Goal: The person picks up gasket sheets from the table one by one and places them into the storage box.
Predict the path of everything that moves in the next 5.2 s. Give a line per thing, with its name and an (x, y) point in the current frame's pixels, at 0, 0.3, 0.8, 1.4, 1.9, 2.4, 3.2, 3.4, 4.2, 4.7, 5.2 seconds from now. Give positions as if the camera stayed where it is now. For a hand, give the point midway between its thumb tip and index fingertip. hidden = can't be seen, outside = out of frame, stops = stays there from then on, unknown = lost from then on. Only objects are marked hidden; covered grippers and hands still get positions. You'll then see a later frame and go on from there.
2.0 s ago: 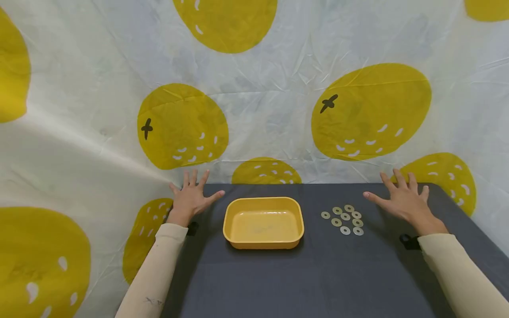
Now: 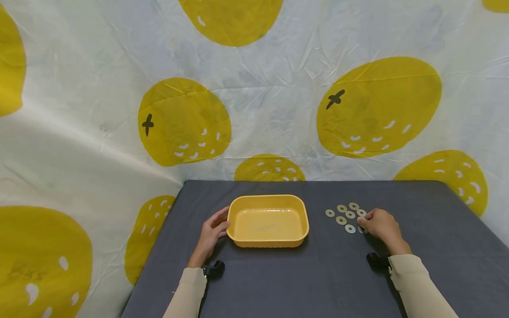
metal ring gasket: (362, 220) (363, 218) (362, 218) (351, 207) (336, 199) (323, 195) (305, 194) (298, 196) (276, 199) (264, 202) (256, 205)
right hand: (371, 222) (371, 221) (366, 216) (357, 208) (343, 199) (330, 195) (312, 194) (305, 195) (283, 198) (271, 201) (263, 205)

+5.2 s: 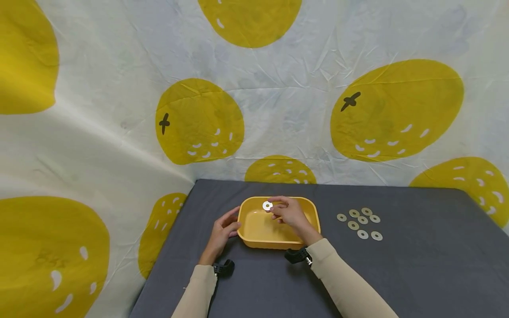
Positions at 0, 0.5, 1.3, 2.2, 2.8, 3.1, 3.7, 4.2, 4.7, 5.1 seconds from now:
metal ring gasket: (267, 206) (263, 208) (257, 210) (260, 217) (256, 218) stops
right hand: (274, 206) (269, 207) (263, 209) (266, 217) (265, 212) (270, 205) (352, 200) (383, 210) (383, 217) (383, 218)

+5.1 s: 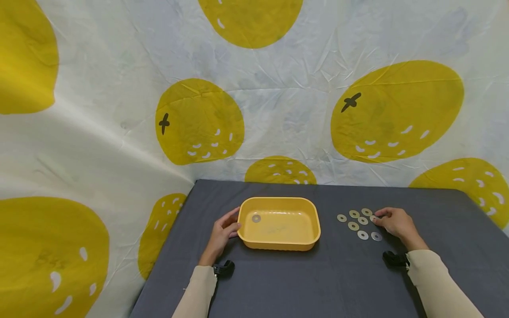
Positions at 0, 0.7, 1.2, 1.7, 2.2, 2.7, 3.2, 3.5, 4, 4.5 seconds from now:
metal ring gasket: (375, 218) (376, 219) (373, 216) (362, 212) (352, 210) (345, 209) (337, 205) (333, 202) (322, 200) (304, 201)
right hand: (383, 219) (382, 218) (376, 217) (364, 212) (355, 213) (348, 211) (340, 208) (336, 205) (326, 202) (308, 203)

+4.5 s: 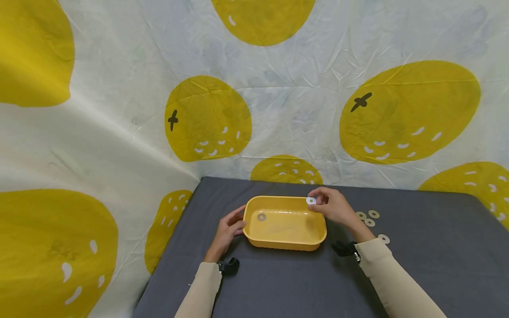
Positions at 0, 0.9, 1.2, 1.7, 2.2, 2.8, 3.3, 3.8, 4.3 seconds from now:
metal ring gasket: (311, 201) (281, 209) (277, 209) (273, 210) (271, 212) (271, 213) (271, 213) (272, 218) (272, 218)
right hand: (315, 203) (284, 212) (280, 212) (276, 213) (275, 215) (275, 216) (275, 217) (275, 209) (311, 207)

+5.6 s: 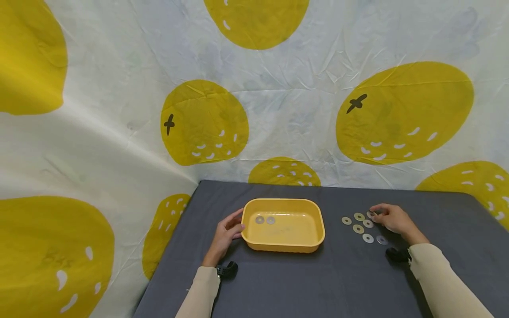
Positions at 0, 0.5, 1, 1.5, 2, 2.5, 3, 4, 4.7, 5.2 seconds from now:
metal ring gasket: (371, 215) (372, 215) (372, 214) (374, 215) (377, 214) (370, 208) (358, 206) (340, 204) (320, 204) (304, 206)
right hand: (380, 215) (380, 216) (381, 216) (382, 215) (381, 215) (375, 212) (362, 209) (343, 207) (323, 206) (307, 209)

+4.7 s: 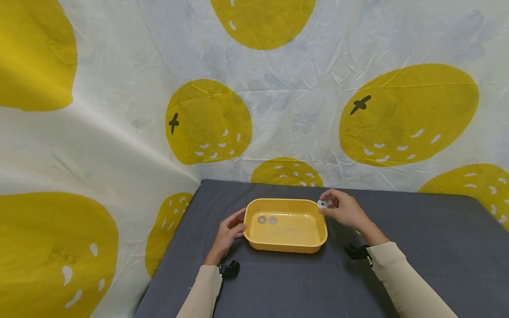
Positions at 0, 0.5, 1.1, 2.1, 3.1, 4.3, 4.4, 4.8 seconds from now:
metal ring gasket: (323, 204) (307, 206) (294, 210) (283, 214) (282, 215) (283, 220) stops
right hand: (326, 206) (310, 209) (298, 212) (287, 216) (285, 218) (287, 213) (289, 211) (323, 213)

